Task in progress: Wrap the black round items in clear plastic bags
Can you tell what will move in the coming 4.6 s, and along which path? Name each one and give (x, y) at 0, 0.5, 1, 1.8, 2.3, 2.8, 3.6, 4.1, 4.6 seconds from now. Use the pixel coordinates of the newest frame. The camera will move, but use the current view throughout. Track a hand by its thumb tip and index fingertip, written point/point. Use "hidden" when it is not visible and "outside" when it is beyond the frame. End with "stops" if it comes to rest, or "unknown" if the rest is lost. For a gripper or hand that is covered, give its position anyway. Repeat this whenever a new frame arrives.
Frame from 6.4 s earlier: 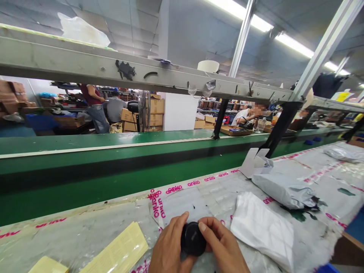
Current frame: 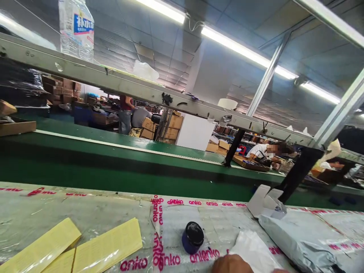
clear plastic bag: (250, 252) (254, 258) (261, 263) (194, 213) (197, 222) (198, 218) (194, 223) (195, 230) (194, 237)
left hand: outside (240, 269)/(246, 270) (235, 248)/(241, 253) (177, 217)/(178, 220) (178, 233)/(178, 235) (179, 227)/(182, 231) (177, 233)/(179, 235) (184, 242)/(179, 243) (180, 246)/(177, 245)

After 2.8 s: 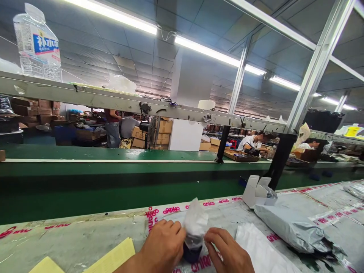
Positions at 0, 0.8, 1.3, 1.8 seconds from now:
clear plastic bag: (195, 224) (192, 230) (193, 238) (194, 245)
left hand: (177, 238)/(180, 242) (176, 245)/(178, 247) (183, 253)/(178, 256) (181, 259)/(178, 259)

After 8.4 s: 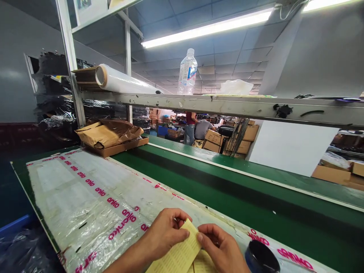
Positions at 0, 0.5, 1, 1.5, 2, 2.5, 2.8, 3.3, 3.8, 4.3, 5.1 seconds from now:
black round item: (262, 259) (262, 259) (262, 259) (262, 259) (269, 259) (271, 254) (281, 256) (274, 251) (269, 248) stops
yellow sticker sheet: (177, 253) (184, 259) (185, 255) (185, 230) stops
left hand: (189, 235)/(192, 225) (202, 234)/(197, 235) (198, 229)/(196, 220) (243, 259)/(251, 230) outside/(266, 249) (260, 272)/(274, 243) outside/(262, 240) (259, 266)/(265, 243) (261, 265)/(266, 242) (257, 261)/(268, 243) (258, 262)/(268, 245)
right hand: (199, 231)/(197, 237) (201, 232)/(202, 240) (225, 233)/(223, 242) (303, 249)/(284, 246) (303, 261)/(284, 255) (329, 258)/(295, 243) (322, 259)/(291, 248) (326, 261)/(288, 245) (309, 258)/(276, 251) (299, 255)/(269, 244) (294, 255)/(267, 244)

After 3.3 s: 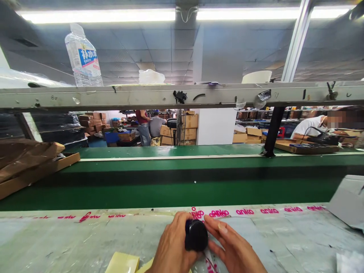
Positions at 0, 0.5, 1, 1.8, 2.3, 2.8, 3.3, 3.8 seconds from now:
left hand: (193, 253)/(197, 226) (195, 251)/(197, 224) (193, 248)/(198, 224) (193, 249)/(199, 226) (193, 250)/(199, 225) (191, 249)/(198, 225) (196, 234)/(200, 224) (193, 234)/(195, 217)
right hand: (223, 222)/(208, 219) (215, 226)/(202, 229) (211, 227)/(198, 225) (208, 229)/(197, 226) (207, 229)/(199, 237) (207, 229)/(199, 239) (207, 229)/(197, 231) (214, 220)/(206, 221)

